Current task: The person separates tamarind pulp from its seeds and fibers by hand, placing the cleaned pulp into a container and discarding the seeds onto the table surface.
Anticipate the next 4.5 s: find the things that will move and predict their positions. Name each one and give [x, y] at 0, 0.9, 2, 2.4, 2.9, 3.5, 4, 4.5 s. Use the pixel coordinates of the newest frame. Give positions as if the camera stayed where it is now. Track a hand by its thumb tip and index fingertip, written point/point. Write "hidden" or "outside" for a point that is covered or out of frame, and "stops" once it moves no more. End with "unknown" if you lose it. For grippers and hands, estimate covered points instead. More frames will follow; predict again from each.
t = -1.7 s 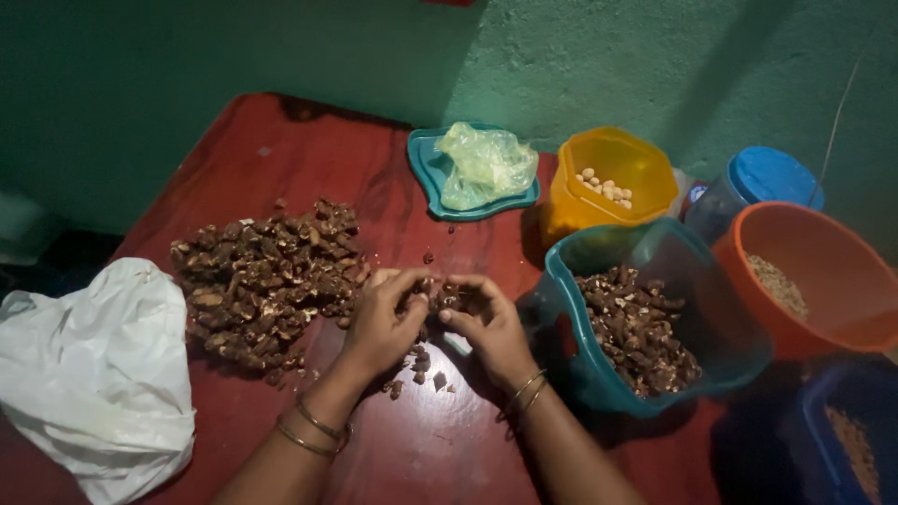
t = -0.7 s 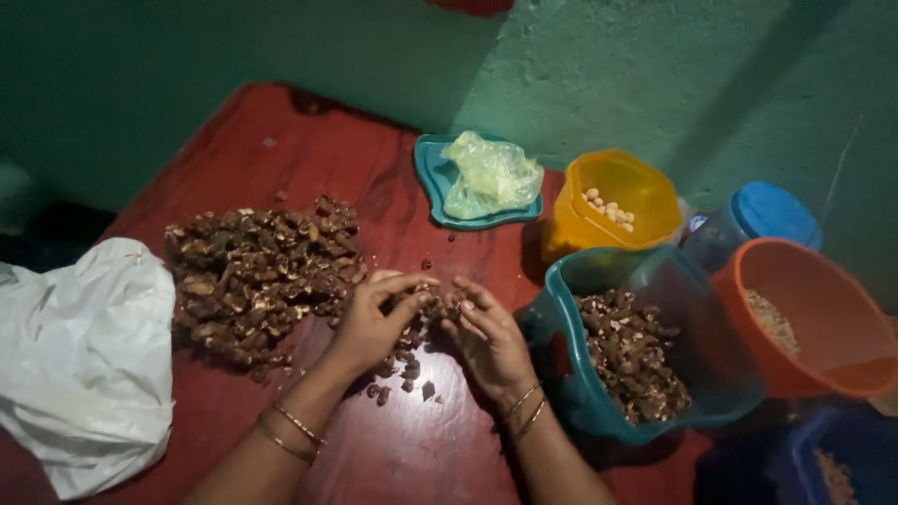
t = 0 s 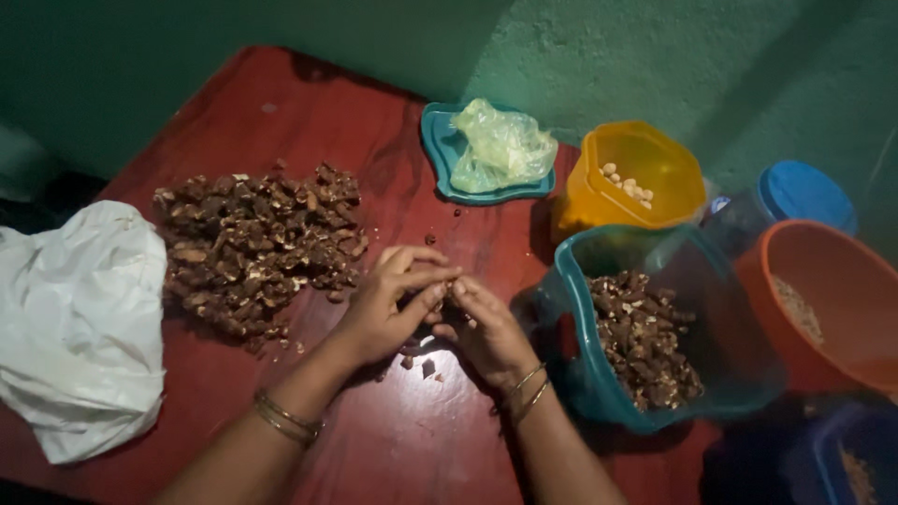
handful of brown tamarind pulp: [446, 303] [460, 309] [450, 305] [440, 296] [447, 288] [454, 294] [479, 300] [452, 297]
left hand: [439, 290]/[455, 270] [407, 320]/[416, 294] [420, 279]/[415, 260] [389, 257]/[407, 250] [430, 295]/[431, 262] [424, 290]/[419, 274] [421, 295]/[415, 276] [435, 303]/[424, 283]
right hand: [462, 286]/[443, 284] [470, 292]/[463, 281] [433, 316]/[435, 289] [458, 299]/[450, 280] [464, 296]/[456, 270] [472, 289]/[463, 284] [496, 282]/[485, 278] [471, 293]/[458, 270]

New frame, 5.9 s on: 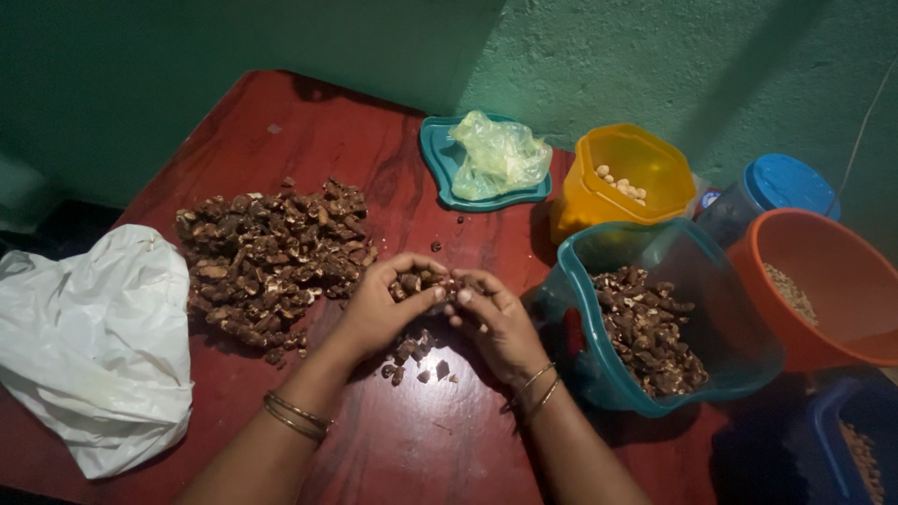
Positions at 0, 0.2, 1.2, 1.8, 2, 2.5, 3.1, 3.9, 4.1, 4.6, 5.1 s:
handful of brown tamarind pulp: [455, 290] [460, 293] [463, 301] [507, 305] [612, 291] hidden hidden hidden hidden hidden hidden
handful of brown tamarind pulp: hidden hidden hidden hidden hidden hidden [401, 307] [431, 294] [436, 291] [436, 291] [434, 302]
left hand: [439, 295]/[443, 276] [433, 288]/[435, 276] [422, 266]/[421, 247] [368, 237]/[398, 223] [367, 235]/[397, 220] [364, 233]/[399, 221] [397, 241]/[437, 252] [425, 259]/[438, 268] [431, 278]/[437, 267] [431, 278]/[430, 277] [425, 269]/[424, 272]
right hand: [462, 293]/[454, 275] [472, 289]/[463, 275] [466, 291]/[459, 280] [516, 287]/[498, 273] [631, 264]/[611, 247] [599, 259]/[603, 245] [415, 310]/[424, 262] [445, 291]/[451, 273] [448, 289]/[455, 271] [448, 289]/[455, 275] [446, 296]/[443, 291]

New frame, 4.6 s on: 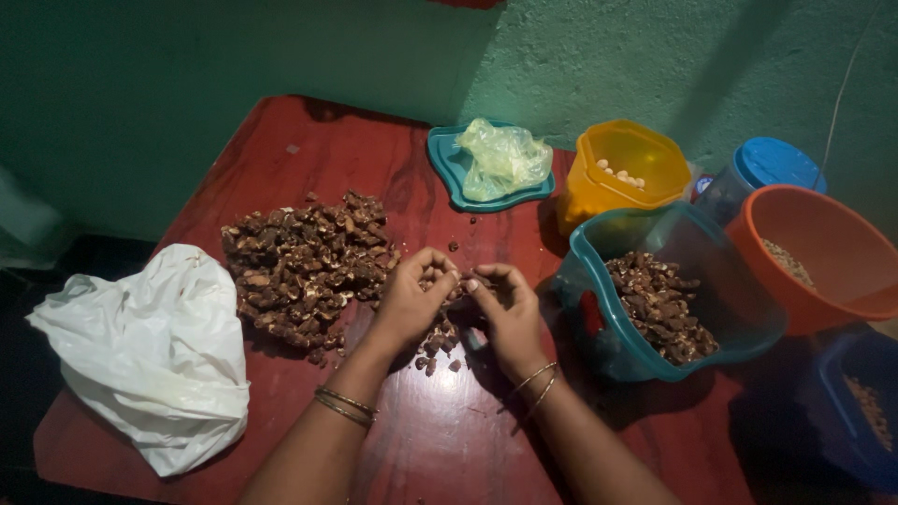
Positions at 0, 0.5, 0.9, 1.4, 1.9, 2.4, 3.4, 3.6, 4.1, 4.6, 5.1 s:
handful of brown tamarind pulp: [463, 288] [460, 299] [448, 309] [500, 295] [495, 294] [465, 303] [478, 295] [476, 294] [484, 293] stops
left hand: [455, 277]/[454, 276] [449, 269]/[449, 272] [423, 252]/[427, 255] [478, 310]/[473, 299] [454, 260]/[457, 271] [444, 266]/[442, 267] [445, 271]/[442, 266] [444, 273]/[442, 269] [442, 271]/[441, 268] [420, 253]/[421, 251] [438, 296]/[428, 276]
right hand: [472, 285]/[477, 272] [469, 294]/[466, 289] [459, 302]/[454, 307] [520, 265]/[515, 272] [501, 271]/[496, 265] [463, 314]/[451, 294] [465, 297]/[465, 282] [465, 299]/[465, 280] [485, 274]/[490, 272] [472, 293]/[487, 281] [495, 272]/[491, 277]

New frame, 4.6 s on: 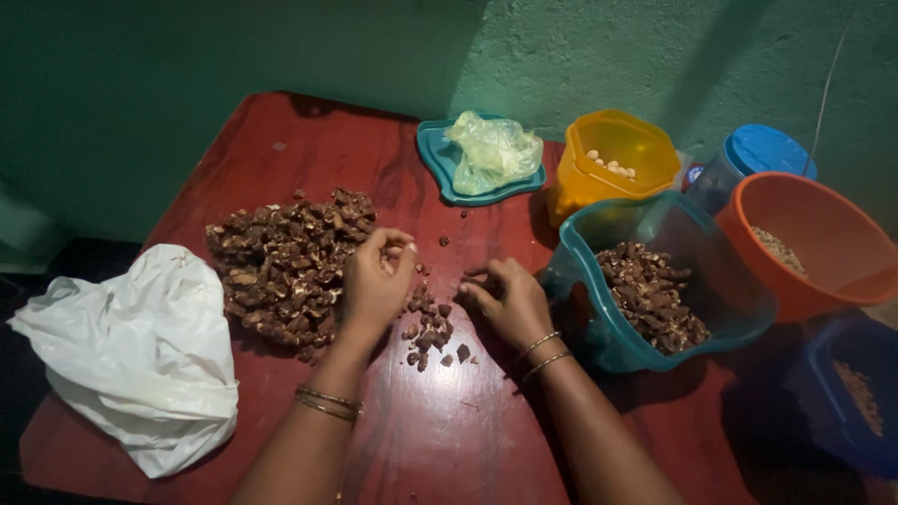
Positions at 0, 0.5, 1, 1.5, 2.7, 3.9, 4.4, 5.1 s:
handful of brown tamarind pulp: [483, 288] [482, 288] [473, 300] [468, 303] [480, 307] [468, 304] [468, 312] [507, 290]
left hand: [411, 249]/[411, 247] [429, 292]/[419, 272] [435, 320]/[423, 304] [434, 315]/[422, 300] [443, 304]/[437, 285] [444, 285]/[442, 273] [471, 301]/[453, 277] [392, 228]/[409, 246]
right hand: [465, 288]/[479, 276] [487, 266]/[484, 271] [486, 266]/[461, 280] [482, 269]/[459, 284] [475, 286]/[468, 278] [493, 261]/[457, 280] [469, 283]/[453, 284] [495, 278]/[486, 261]

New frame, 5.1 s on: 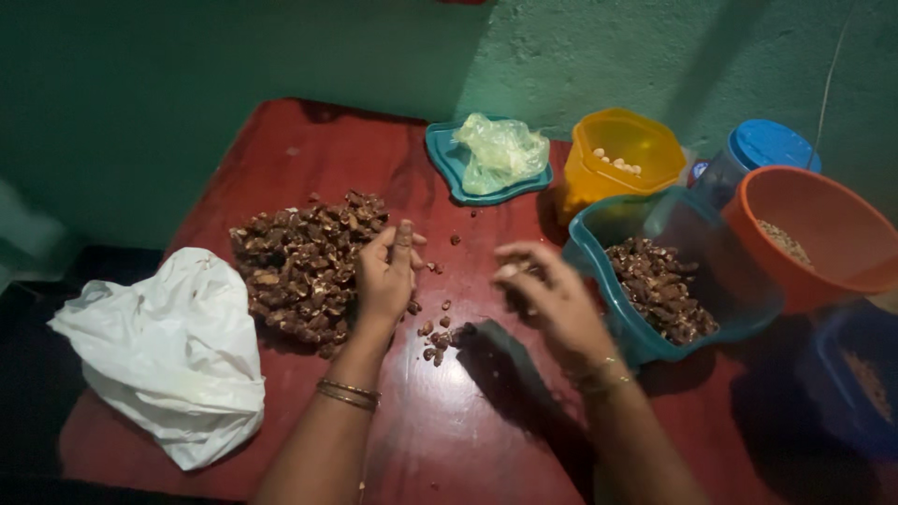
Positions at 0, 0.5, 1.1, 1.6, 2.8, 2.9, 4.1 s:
small bunch of tamarind bits: hidden [452, 341] [452, 341] [452, 341] [498, 310] [498, 311] [489, 312]
left hand: [405, 228]/[422, 246] [402, 225]/[419, 246] [406, 228]/[423, 247] [421, 233]/[431, 254] [476, 297]/[470, 288] [484, 310]/[482, 292] [474, 319]/[487, 299]
right hand: [507, 275]/[498, 258] [685, 233]/[684, 218] [484, 353]/[482, 333] [471, 357]/[478, 344] [499, 313]/[506, 304] [501, 311]/[510, 303] [495, 318]/[499, 313]

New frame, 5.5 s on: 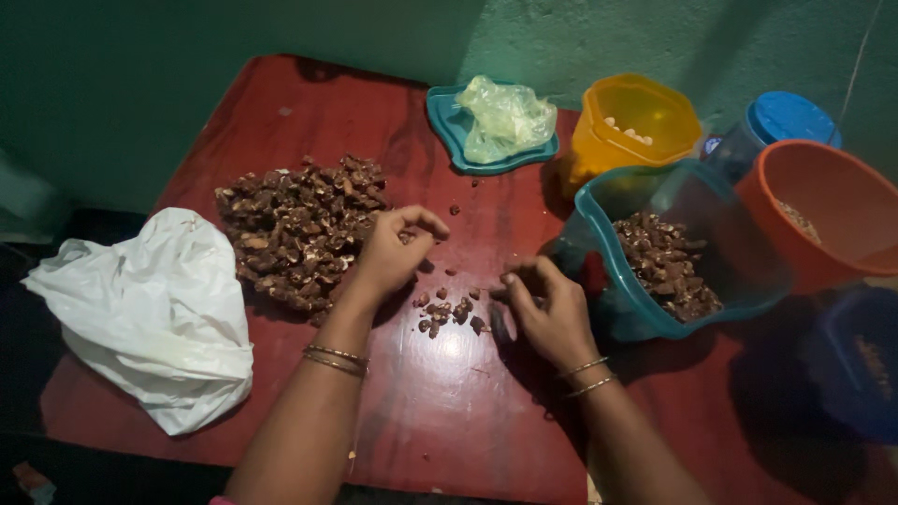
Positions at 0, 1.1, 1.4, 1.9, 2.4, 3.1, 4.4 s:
small bunch of tamarind bits: [514, 290] hidden hidden hidden hidden [482, 306] [492, 301]
right hand: [513, 280]/[515, 274] [415, 366]/[409, 344] [449, 370]/[416, 352] [449, 365]/[429, 353] [440, 371]/[443, 360] [475, 321]/[478, 293] [470, 312]/[489, 278]

